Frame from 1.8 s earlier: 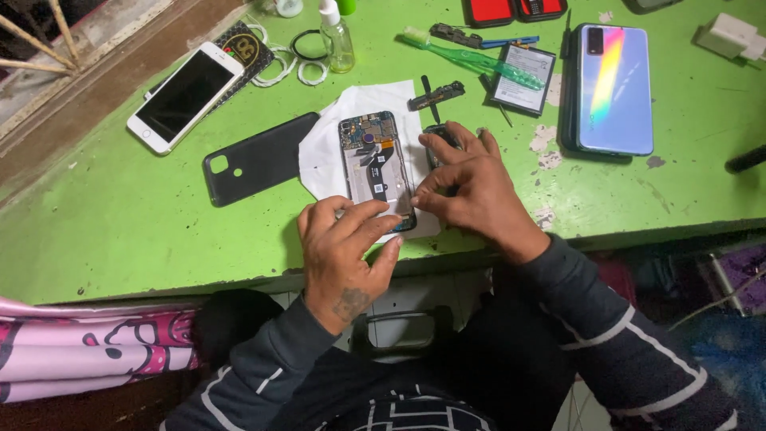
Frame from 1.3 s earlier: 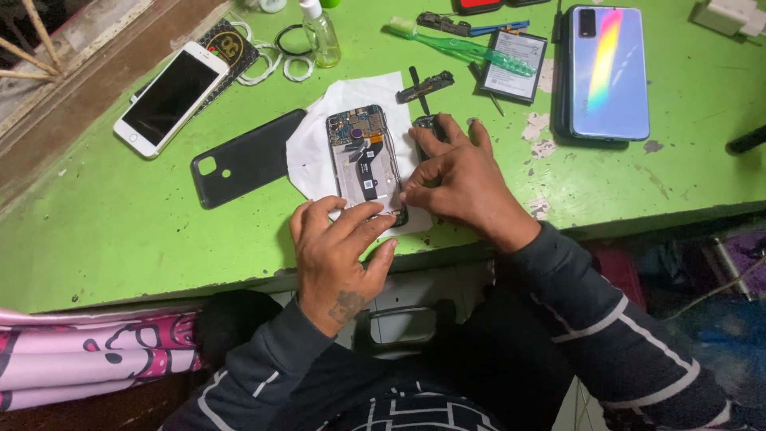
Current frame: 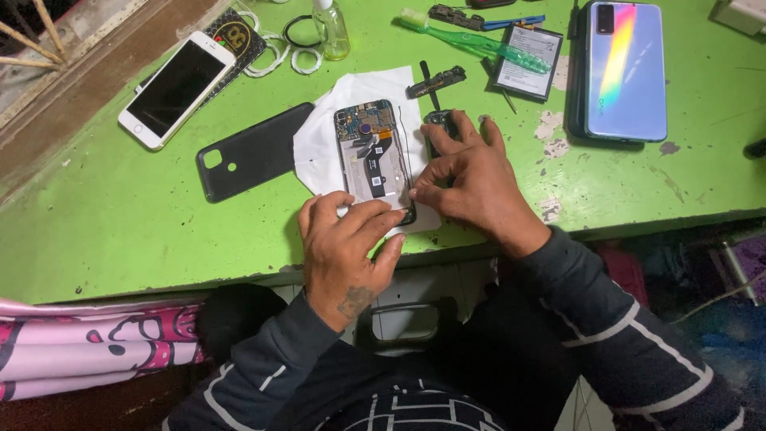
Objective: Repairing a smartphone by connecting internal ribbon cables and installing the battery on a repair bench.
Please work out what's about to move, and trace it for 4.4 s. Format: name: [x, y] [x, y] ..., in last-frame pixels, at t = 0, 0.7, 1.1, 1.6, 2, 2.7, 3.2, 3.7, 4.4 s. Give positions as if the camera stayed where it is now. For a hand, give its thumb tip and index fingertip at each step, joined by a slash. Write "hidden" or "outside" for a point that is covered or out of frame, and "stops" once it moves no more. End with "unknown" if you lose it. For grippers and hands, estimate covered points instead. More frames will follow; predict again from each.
thin black antenna cable: [406, 153] [441, 174] [431, 177] stops
right hand: [415, 191]/[418, 197] [437, 192]/[439, 200] [424, 203]/[427, 206] [424, 201]/[426, 204] stops

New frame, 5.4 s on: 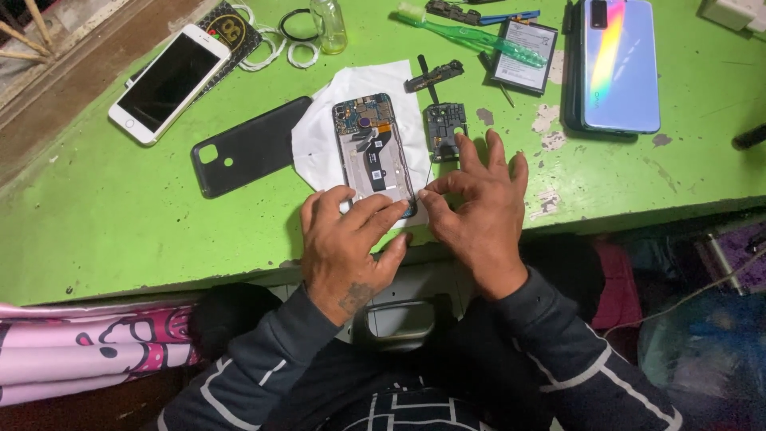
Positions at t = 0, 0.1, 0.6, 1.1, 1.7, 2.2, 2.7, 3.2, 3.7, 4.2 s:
thin black antenna cable: [430, 168] [431, 167] [431, 167] [431, 168] [431, 167] [430, 169] [429, 168] [423, 161] [401, 160] [393, 161]
left hand: [403, 229]/[407, 207] [403, 231]/[407, 208] [402, 231]/[407, 206] [401, 232]/[411, 208] [401, 232]/[410, 212] [402, 232]/[411, 211] [401, 232]/[411, 209] [403, 233]/[410, 212] [409, 232]/[407, 215] [414, 233]/[404, 222]
right hand: [426, 192]/[428, 193] [427, 190]/[428, 190] [427, 191]/[428, 190] [426, 191]/[429, 190] [427, 193]/[430, 192] [425, 194]/[428, 195] [426, 193]/[428, 194] [422, 191]/[425, 190] [414, 187]/[418, 185] [409, 184]/[413, 182]

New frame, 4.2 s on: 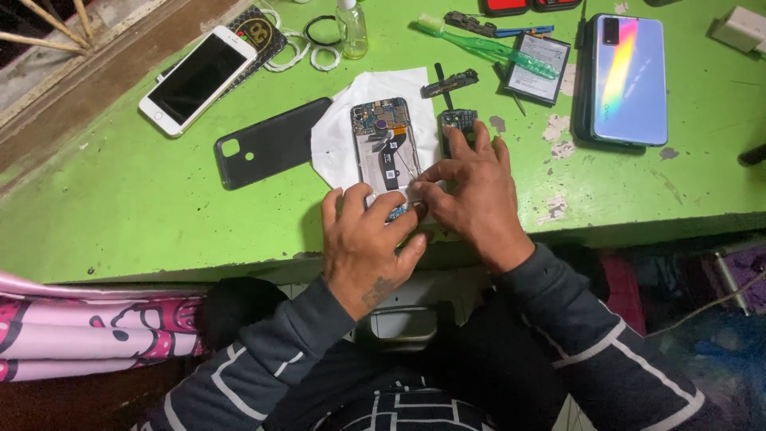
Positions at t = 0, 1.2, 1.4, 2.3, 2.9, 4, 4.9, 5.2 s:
left hand: [424, 232]/[415, 222] [430, 234]/[415, 230] [430, 233]/[415, 228] [436, 226]/[420, 217] [436, 221]/[420, 199] [381, 178]/[385, 160] [330, 156]/[326, 141] [330, 157]/[329, 142]
right hand: [420, 185]/[424, 184] [420, 180]/[421, 176] [419, 179]/[423, 176] [440, 167]/[437, 163] [450, 163]/[446, 159] [481, 187]/[478, 174] [578, 122]/[574, 104] [551, 125]/[546, 106]

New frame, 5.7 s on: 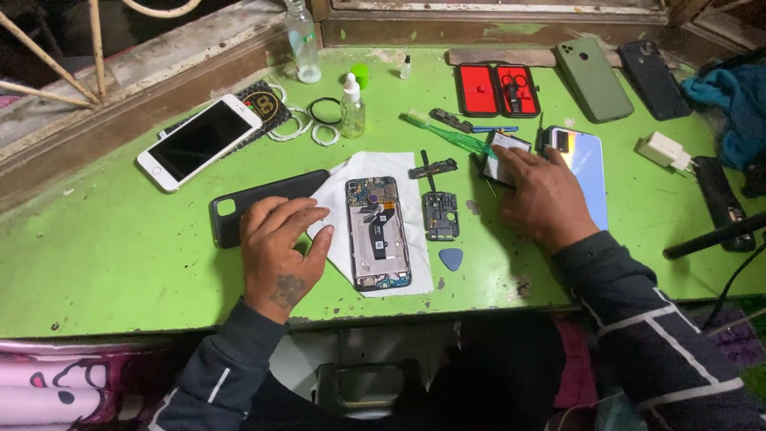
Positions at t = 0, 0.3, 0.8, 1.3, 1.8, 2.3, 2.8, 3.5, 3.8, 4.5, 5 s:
flat phone battery: [505, 160] [501, 163] [505, 159] [500, 163] [506, 166] [551, 172] [438, 245] [391, 282] [393, 283] [403, 293] [383, 256]
left hand: [327, 225]/[326, 212] [327, 227]/[325, 212] [326, 226]/[322, 211] [326, 226]/[323, 208] [327, 228]/[324, 209] [330, 229]/[323, 207] [333, 243]/[326, 217] [371, 273]/[347, 211] [372, 284]/[354, 219] [386, 298]/[385, 306] [380, 288]/[371, 223]
right hand: [511, 197]/[495, 152] [516, 201]/[494, 136] [528, 164]/[520, 124] [506, 196]/[495, 121] [505, 204]/[505, 111] [556, 206]/[541, 105] [451, 281]/[458, 173] [414, 295]/[446, 192] [408, 279]/[410, 270] [430, 312]/[408, 311] [390, 266]/[394, 256]

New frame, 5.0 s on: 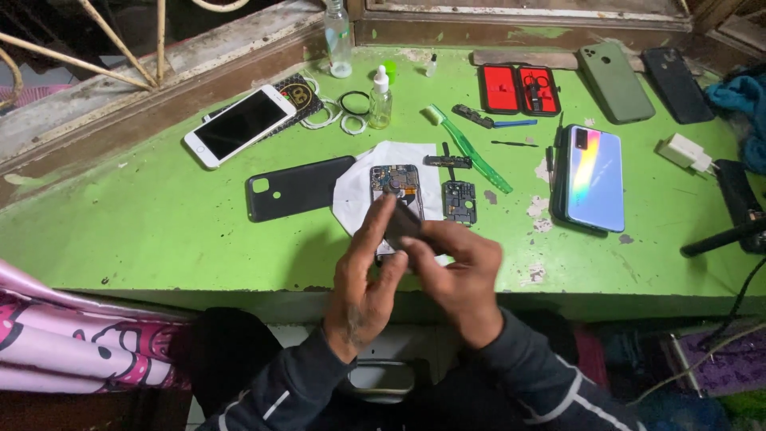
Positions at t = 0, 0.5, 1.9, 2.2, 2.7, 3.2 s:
flat phone battery: [405, 227] [319, 193] [337, 191] [343, 194] [342, 184] [359, 114]
small clear dropper bottle with white cap: [379, 101] [379, 101] [379, 101] [379, 101] [379, 103] [396, 101]
left hand: [400, 253]/[394, 196] [309, 187]/[333, 180] [331, 184]/[339, 165] [336, 186]/[325, 155] [332, 182]/[319, 139] [352, 115]/[355, 76]
right hand: [410, 238]/[415, 228] [415, 200]/[409, 191] [378, 81]/[398, 34] [395, 90]/[406, 54] [378, 86]/[370, 72] [401, 86]/[396, 55]

